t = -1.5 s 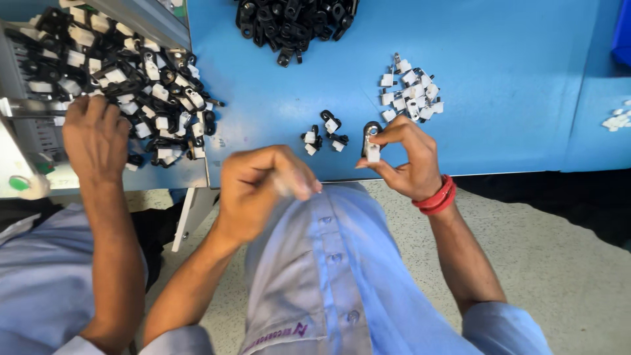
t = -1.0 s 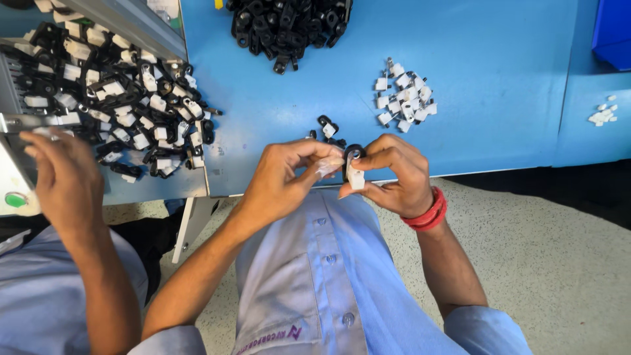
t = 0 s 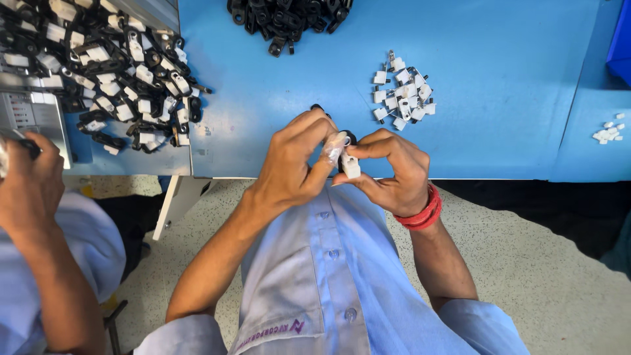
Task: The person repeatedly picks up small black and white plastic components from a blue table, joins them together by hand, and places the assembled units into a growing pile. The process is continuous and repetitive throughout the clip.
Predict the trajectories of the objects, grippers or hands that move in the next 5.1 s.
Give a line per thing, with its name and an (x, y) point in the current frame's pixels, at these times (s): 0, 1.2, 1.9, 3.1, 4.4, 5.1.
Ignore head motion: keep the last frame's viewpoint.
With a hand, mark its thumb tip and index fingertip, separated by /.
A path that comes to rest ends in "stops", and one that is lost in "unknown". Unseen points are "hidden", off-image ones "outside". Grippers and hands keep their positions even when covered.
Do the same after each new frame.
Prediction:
black and white clip assembly: (348, 157) (357, 124) stops
black plastic link: hidden (274, 104) (342, 127) (355, 182) (354, 151) (350, 148)
white plastic block with metal tab: hidden hidden (348, 111) (375, 179) (379, 156) (353, 168)
left hand: (334, 144)/(330, 142) (294, 92)/(291, 95) (326, 102)/(344, 101) (348, 169)/(347, 166) (328, 152)/(339, 148) (327, 159)/(339, 137)
right hand: (334, 177)/(356, 150) (401, 77)/(394, 65) (357, 116)/(362, 99) (375, 174)/(373, 166) (353, 158)/(385, 145) (341, 174)/(363, 155)

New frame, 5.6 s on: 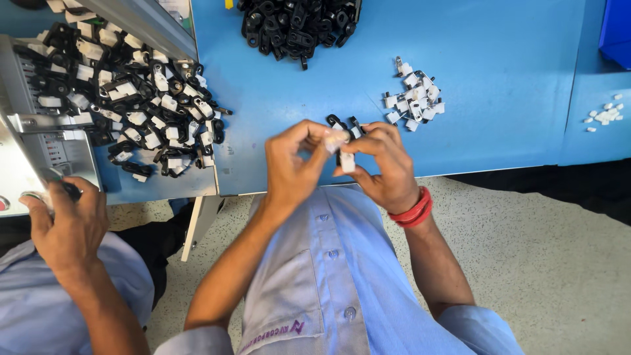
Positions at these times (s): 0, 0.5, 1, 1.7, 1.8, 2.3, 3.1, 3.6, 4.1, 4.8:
black plastic link: (343, 151) (336, 142) (332, 150) (331, 125) stops
white plastic block with metal tab: (347, 163) (352, 150) (344, 158) (337, 128) stops
black plastic link: hidden hidden hidden hidden hidden (347, 129) (374, 182) (369, 161) (368, 166) (356, 177)
white plastic block with metal tab: hidden hidden hidden (388, 97) (383, 106) (372, 121) (373, 171) (373, 176) (383, 170) (362, 198)
left hand: (332, 139)/(335, 132) (323, 133)/(334, 135) (320, 152)/(324, 137) (308, 107)/(305, 96) (319, 76)/(301, 68) (343, 141)/(341, 113) (362, 178)/(353, 166) (359, 173)/(363, 160) (353, 175)/(360, 167) (350, 174)/(352, 170)
right hand: (340, 164)/(355, 143) (347, 160)/(346, 135) (347, 166)/(338, 144) (394, 102)/(393, 90) (387, 111)/(386, 100) (375, 125)/(375, 110) (392, 166)/(377, 154) (368, 182)/(383, 161) (371, 175)/(400, 159) (352, 210)/(366, 184)

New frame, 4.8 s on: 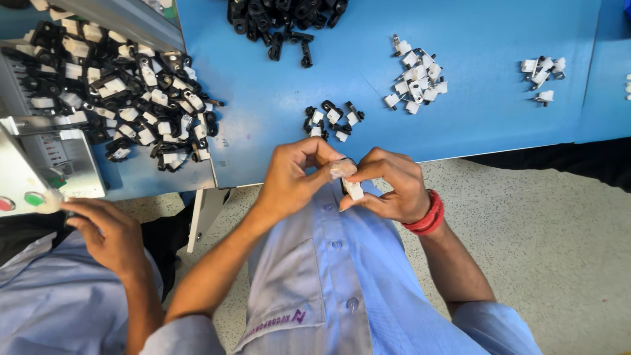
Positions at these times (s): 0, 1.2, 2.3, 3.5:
black plastic link: (347, 168) (357, 147) (326, 127) hidden
white plastic block with metal tab: (354, 189) (365, 166) (330, 122) hidden
left hand: (341, 165)/(343, 161) (332, 161)/(344, 147) (307, 73)/(296, 42) (340, 141)/(344, 116)
right hand: (343, 202)/(356, 175) (349, 184)/(366, 150) (381, 104)/(372, 90) (385, 123)/(390, 110)

